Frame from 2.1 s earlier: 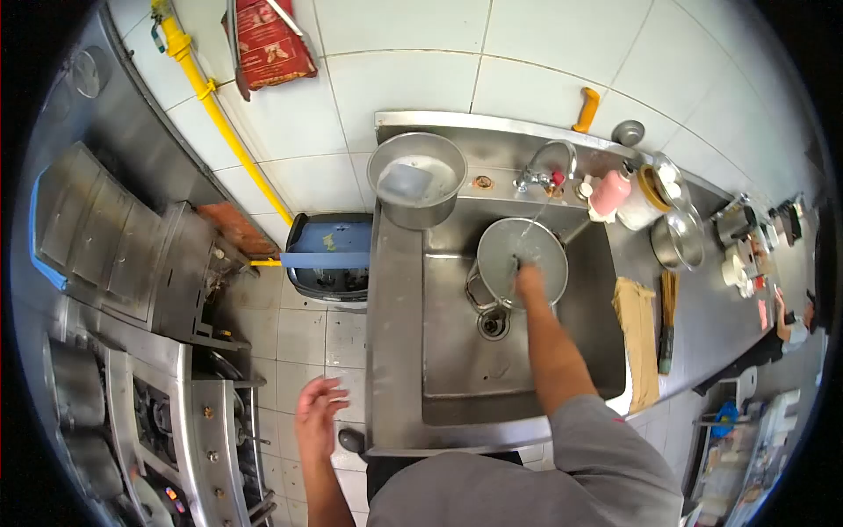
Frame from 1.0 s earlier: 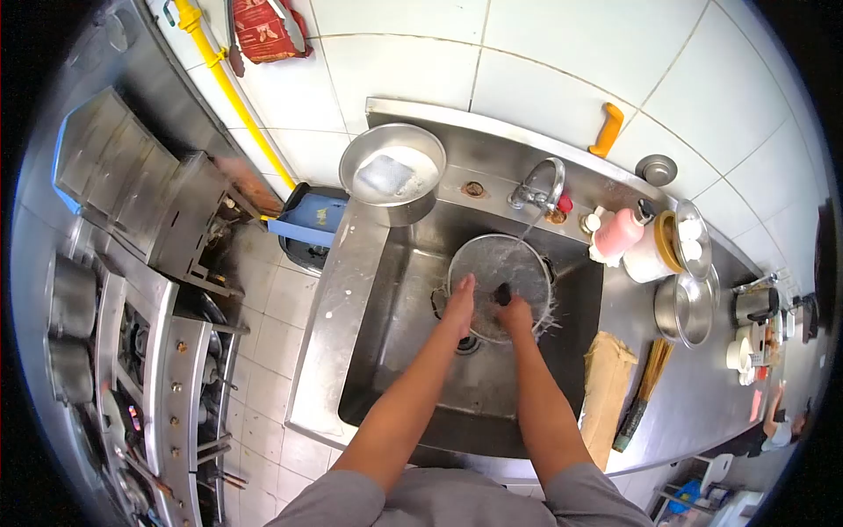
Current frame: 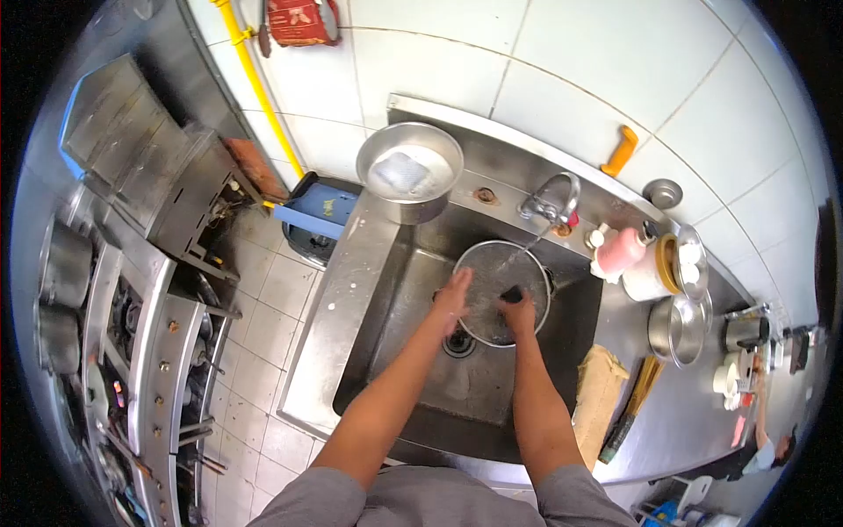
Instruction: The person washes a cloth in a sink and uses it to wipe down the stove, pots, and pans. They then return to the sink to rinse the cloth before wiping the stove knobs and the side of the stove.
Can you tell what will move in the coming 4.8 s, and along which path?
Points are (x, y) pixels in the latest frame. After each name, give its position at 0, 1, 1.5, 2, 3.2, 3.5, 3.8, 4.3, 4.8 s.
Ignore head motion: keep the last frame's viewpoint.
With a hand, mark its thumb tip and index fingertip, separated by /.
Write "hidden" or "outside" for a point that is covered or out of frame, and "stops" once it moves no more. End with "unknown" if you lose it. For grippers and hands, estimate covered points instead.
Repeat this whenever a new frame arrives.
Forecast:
black scouring pad: (511, 295) (427, 148) (418, 181) (418, 181) hidden hidden hidden hidden hidden
left hand: (467, 268)/(463, 268) (453, 273)/(458, 269) (471, 288)/(475, 285) (508, 278)/(530, 271) outside unknown
right hand: (500, 296)/(517, 287) (438, 130)/(446, 121) (505, 293)/(496, 292) (526, 289)/(518, 278) (218, 411)/(222, 405) unknown

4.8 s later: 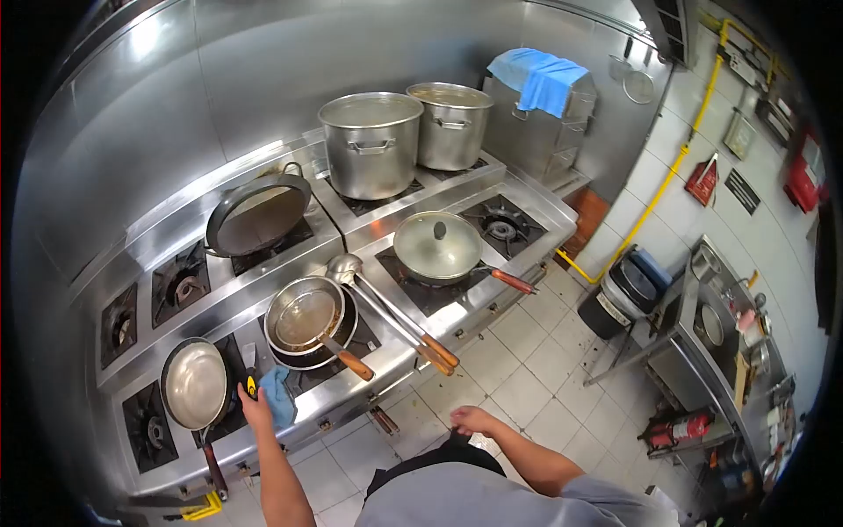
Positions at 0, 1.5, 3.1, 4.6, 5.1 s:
small blue cloth: (277, 397) (579, 355) (439, 181) hidden (431, 185)
scraper with yellow and black handle: (250, 379) (301, 422) stops
left hand: (262, 386)/(239, 379) (563, 366)/(559, 358) (558, 359)/(556, 368) unknown
right hand: (449, 417)/(448, 415) (584, 367)/(571, 359) (460, 180)/(453, 177) unknown

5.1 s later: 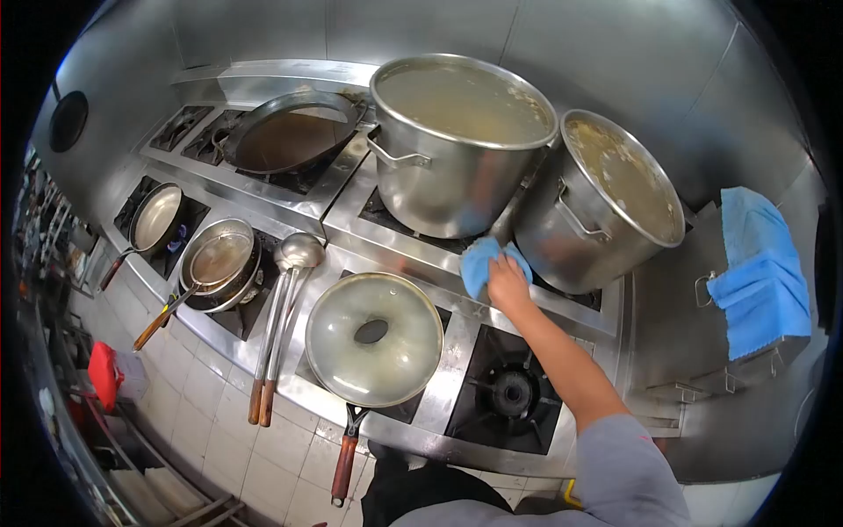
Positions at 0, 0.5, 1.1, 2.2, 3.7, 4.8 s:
small blue cloth: (491, 265) (488, 287) (568, 318) (457, 328) (547, 457) (585, 490)
left hand: (322, 525)/(325, 522) outside outside outside outside outside
right hand: (493, 273)/(493, 259) (497, 293)/(493, 286) (583, 329)/(581, 308) (456, 346)/(452, 329) (536, 466)/(548, 457) (587, 486)/(598, 475)

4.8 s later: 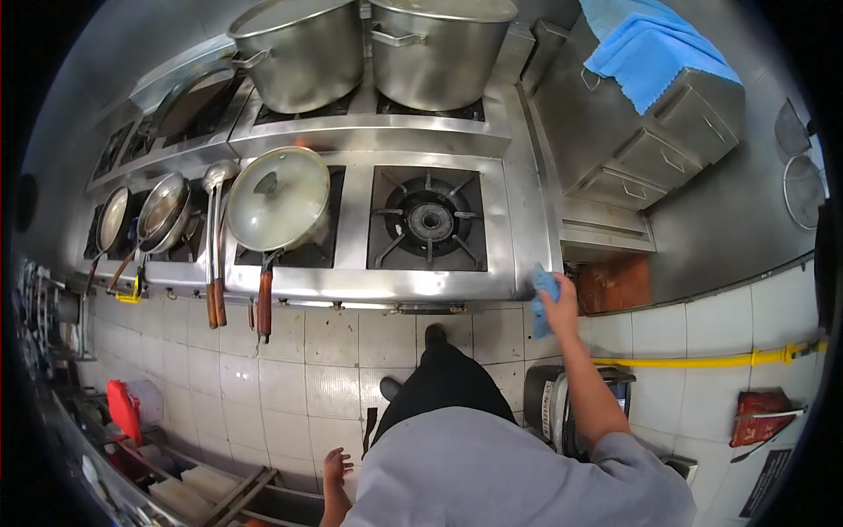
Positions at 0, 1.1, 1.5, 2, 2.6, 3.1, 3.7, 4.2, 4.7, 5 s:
small blue cloth: (544, 296) (340, 155) (461, 160) (421, 144) (499, 153) (522, 119) (523, 185) (570, 374) (540, 285) (513, 238)
left hand: (339, 452)/(342, 445) (382, 414)/(377, 410) (387, 433)/(388, 427) (388, 438)/(385, 432) (369, 424)/(370, 420) (361, 415)/(361, 415) (341, 390)/(344, 386) (310, 424)/(314, 417) (312, 411)/(314, 404) (327, 431)/(327, 424)
right hand: (543, 290)/(551, 274) (352, 161)/(345, 161) (484, 163)/(467, 158) (427, 135)/(422, 132) (515, 143)/(514, 140) (516, 104)/(520, 102) (518, 206)/(517, 187) (573, 370)/(578, 358) (559, 288)/(560, 270) (500, 250)/(512, 233)

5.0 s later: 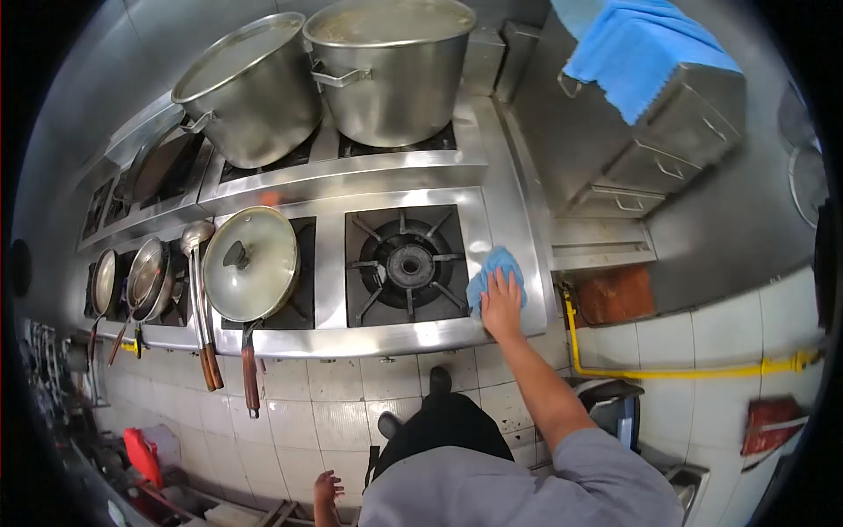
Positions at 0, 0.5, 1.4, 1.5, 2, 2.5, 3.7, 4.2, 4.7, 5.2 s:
small blue cloth: (497, 278) (475, 233) (511, 297) (513, 306) (317, 348) (501, 344) (317, 339) (211, 346) (199, 346) (210, 251)
left hand: (332, 475)/(332, 468) (370, 471)/(368, 465) (335, 466)/(337, 459) (329, 467)/(331, 459) (280, 502)/(282, 497) (285, 497)/(288, 492) (248, 493)/(252, 489) (198, 413)/(216, 405) (186, 376)/(201, 373) (196, 369)/(174, 352)
right hand: (483, 292)/(496, 272) (478, 243)/(468, 230) (505, 314)/(510, 293) (500, 321)/(507, 302) (321, 365)/(315, 349) (509, 345)/(510, 335) (308, 351)/(318, 333) (216, 358)/(207, 339) (203, 359)/(197, 345) (206, 256)/(210, 241)

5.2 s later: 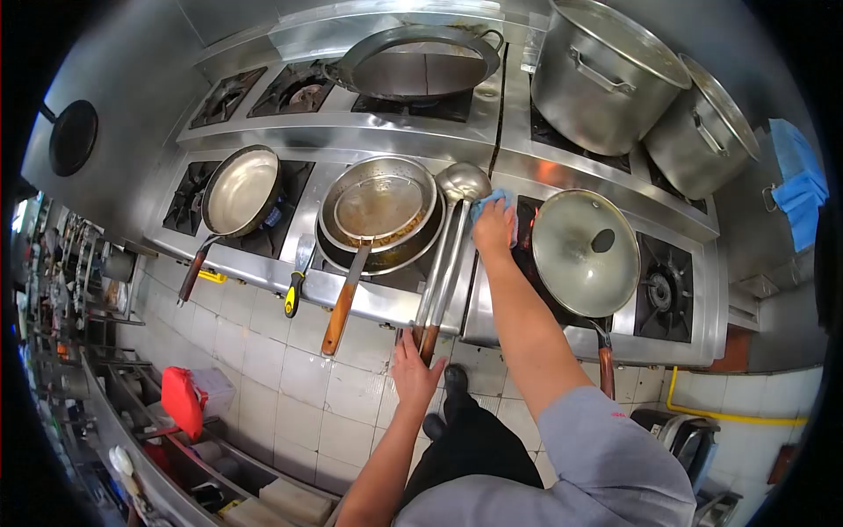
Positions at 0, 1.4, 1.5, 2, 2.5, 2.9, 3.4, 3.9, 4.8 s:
small blue cloth: (494, 211) (481, 292) (487, 333) (633, 346) (584, 348) (697, 358) (635, 365) (549, 494) outside
pair of wooden-handled ladles: (445, 266) (457, 252) (458, 261) (451, 265) (445, 273) stops
left hand: (442, 358)/(406, 329) (455, 360)/(438, 337) (456, 361)/(440, 339) (438, 358)/(417, 323) (428, 418)/(419, 392) (403, 517)/(390, 508) (446, 491)/(431, 480) (435, 519)/(427, 511) outside/(460, 524)
right hand: (486, 213)/(494, 197) (468, 300)/(476, 283) (484, 346)/(482, 324) (627, 355)/(639, 343) (584, 367)/(587, 349) (694, 368)/(705, 358) (647, 352)/(643, 360) (552, 498)/(553, 482) outside

